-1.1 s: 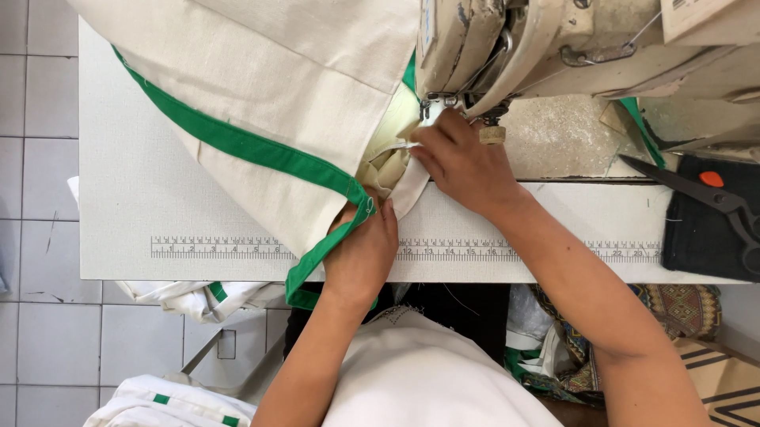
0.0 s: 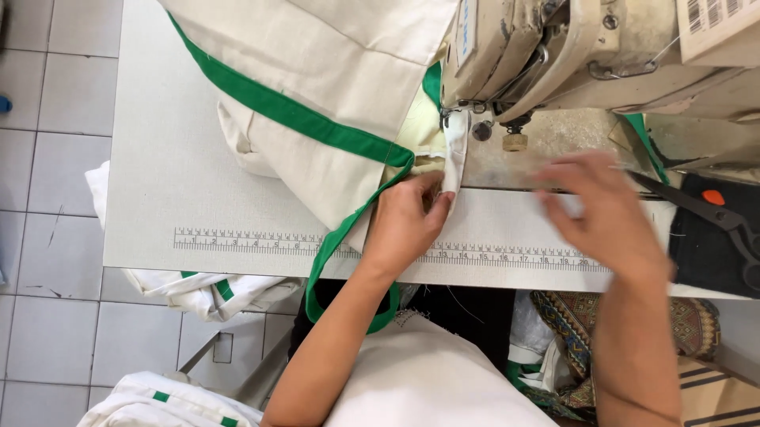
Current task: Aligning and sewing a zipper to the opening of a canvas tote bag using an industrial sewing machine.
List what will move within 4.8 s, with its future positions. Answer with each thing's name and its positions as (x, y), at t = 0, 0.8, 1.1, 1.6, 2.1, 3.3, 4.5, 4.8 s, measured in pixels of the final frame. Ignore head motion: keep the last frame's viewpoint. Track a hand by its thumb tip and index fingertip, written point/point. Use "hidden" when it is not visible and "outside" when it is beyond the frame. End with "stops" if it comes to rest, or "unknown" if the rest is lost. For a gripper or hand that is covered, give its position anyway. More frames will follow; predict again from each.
cream canvas tote bag with green straps: (327, 113) (327, 114) (320, 115) (315, 115) (324, 110) (326, 113) (321, 117) (319, 97)
large black scissors: (718, 216) (598, 223) (554, 225) (604, 242) (663, 224) stops
left hand: (447, 193)/(441, 186) (417, 191)/(417, 185) (418, 192)/(416, 187) (436, 221)/(438, 221) (451, 242)/(432, 244) (418, 218)/(417, 212) (406, 207)/(401, 200) (399, 231)/(397, 227)
right hand: (539, 201)/(531, 183) (615, 203)/(598, 186) (449, 218)/(450, 200) (483, 202)/(487, 195) (561, 165)/(568, 146) (431, 211)/(431, 203) (415, 195)/(427, 186) (416, 206)/(413, 198)

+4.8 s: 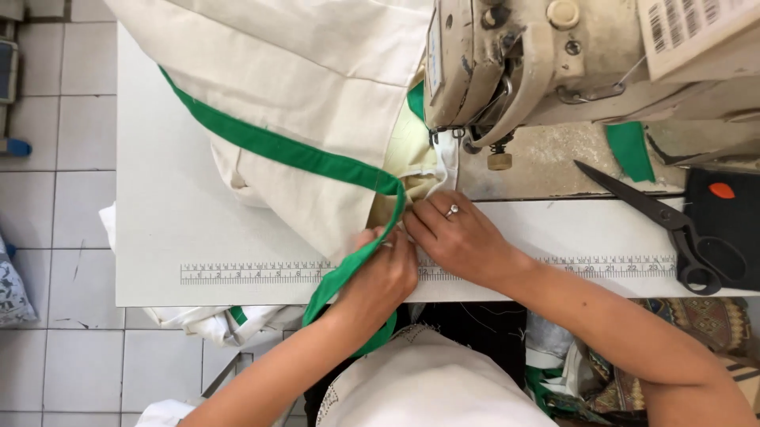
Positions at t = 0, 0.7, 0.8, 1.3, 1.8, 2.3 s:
cream canvas tote bag with green straps: (309, 125) (296, 122) (297, 116) (295, 115) (295, 120) (284, 110)
left hand: (399, 247)/(396, 244) (444, 232)/(424, 222) (433, 223)/(418, 224) (434, 222)/(446, 179) (445, 231)/(446, 196) (438, 218)/(442, 180)
right hand: (411, 223)/(409, 215) (441, 248)/(443, 243) (443, 247)/(443, 244) (440, 241)/(439, 237) (449, 240)/(446, 235) (442, 220)/(436, 220)

